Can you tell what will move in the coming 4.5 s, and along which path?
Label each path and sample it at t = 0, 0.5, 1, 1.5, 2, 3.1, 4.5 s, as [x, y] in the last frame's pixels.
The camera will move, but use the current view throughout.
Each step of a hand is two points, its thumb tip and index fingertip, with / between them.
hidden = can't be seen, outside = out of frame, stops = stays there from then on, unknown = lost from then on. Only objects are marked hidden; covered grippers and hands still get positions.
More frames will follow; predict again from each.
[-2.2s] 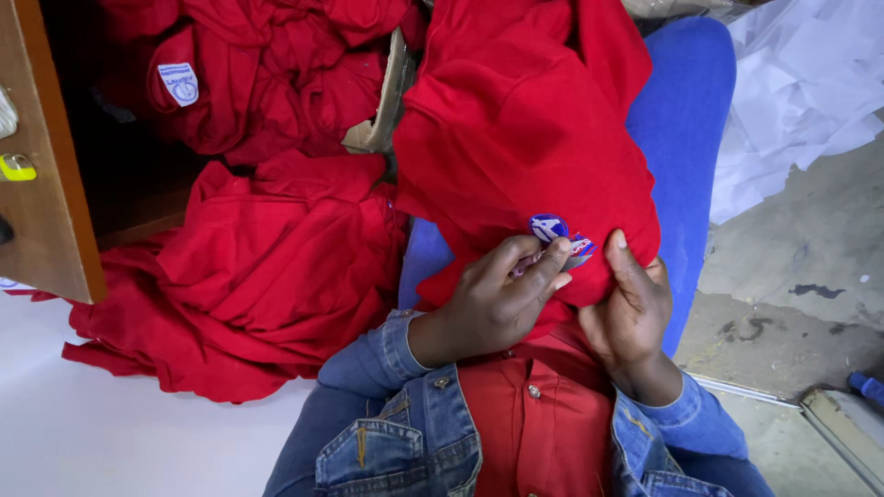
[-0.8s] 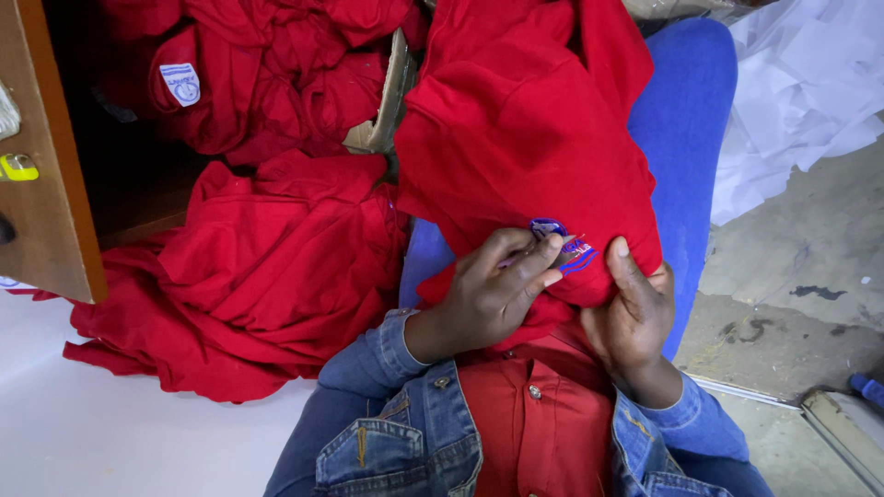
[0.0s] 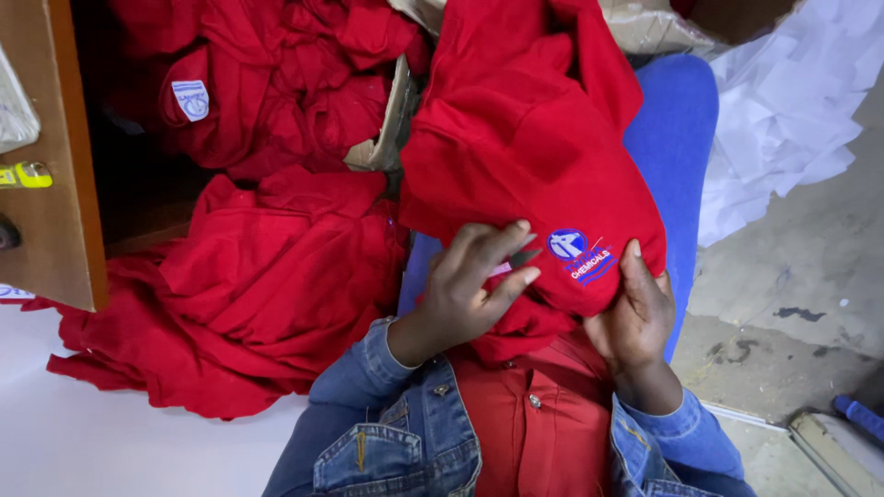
small thread snips: [514, 260] [534, 255] [542, 255] [526, 256] [527, 261] [522, 261] [532, 268]
left hand: [534, 269]/[529, 227] [548, 268]/[547, 236] [548, 264]/[552, 232] [533, 268]/[535, 247] [530, 271]/[537, 251] [525, 271]/[536, 248] [527, 272]/[544, 250]
right hand: [633, 239]/[618, 214] [606, 252]/[607, 214] [597, 260]/[595, 223] [605, 251]/[596, 219] [610, 252]/[602, 219] [602, 253]/[592, 221] [602, 247]/[594, 216]

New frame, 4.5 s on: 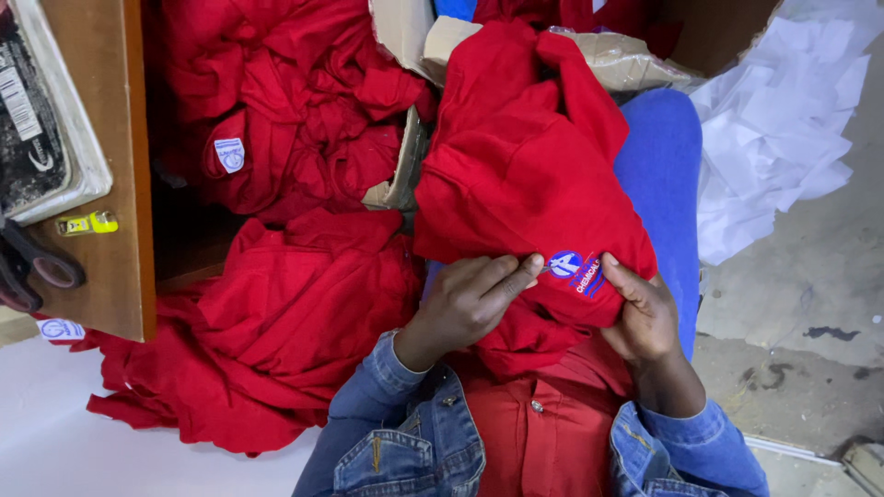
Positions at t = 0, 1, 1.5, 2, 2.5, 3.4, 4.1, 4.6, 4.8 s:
red polo shirt with blue logo: [532, 196] [526, 171] [517, 158] [561, 148] [552, 204] [535, 195] [560, 228] [555, 208] [554, 215]
small thread snips: [533, 277] [564, 149] [535, 129] [441, 133] [528, 159] [555, 244] [463, 123] [445, 130] [440, 132]
left hand: [529, 282]/[543, 261] [585, 135]/[600, 147] [550, 117]/[561, 127] [454, 115]/[460, 112] [550, 169]/[555, 161] [587, 260]/[599, 242] [500, 124]/[496, 114] [484, 132]/[458, 120] [473, 122]/[465, 117]
right hand: [600, 259]/[590, 231] [573, 26]/[584, 39] outside [501, 275]/[490, 268] [613, 94]/[651, 41] [684, 149]/[642, 155] [656, 193]/[602, 177] [649, 197]/[629, 194] [697, 192]/[657, 178]

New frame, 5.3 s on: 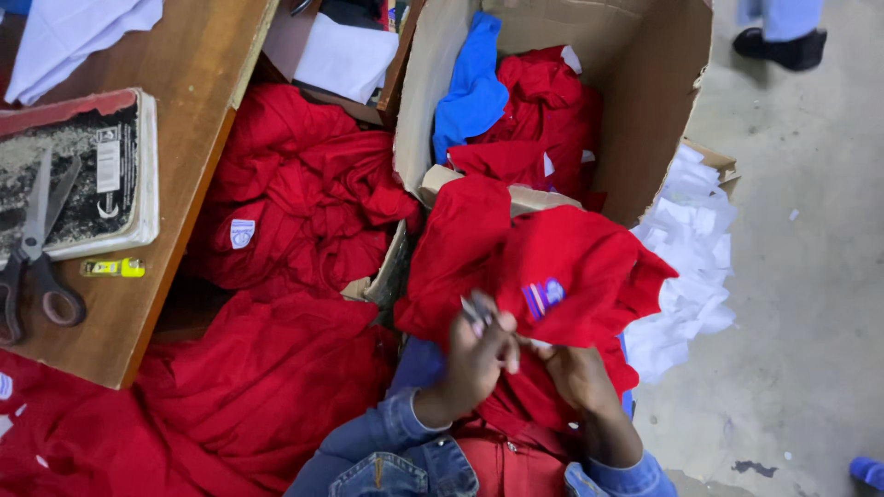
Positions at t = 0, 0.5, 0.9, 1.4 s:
small thread snips: [478, 316] [476, 301] [464, 284] [443, 301]
left hand: [508, 315]/[496, 323] [522, 321]/[511, 285] [508, 300]/[489, 304] [479, 288]/[461, 313]
right hand: [556, 334]/[519, 331] [593, 326]/[561, 317] [619, 295]/[592, 284] [580, 338]/[594, 313]

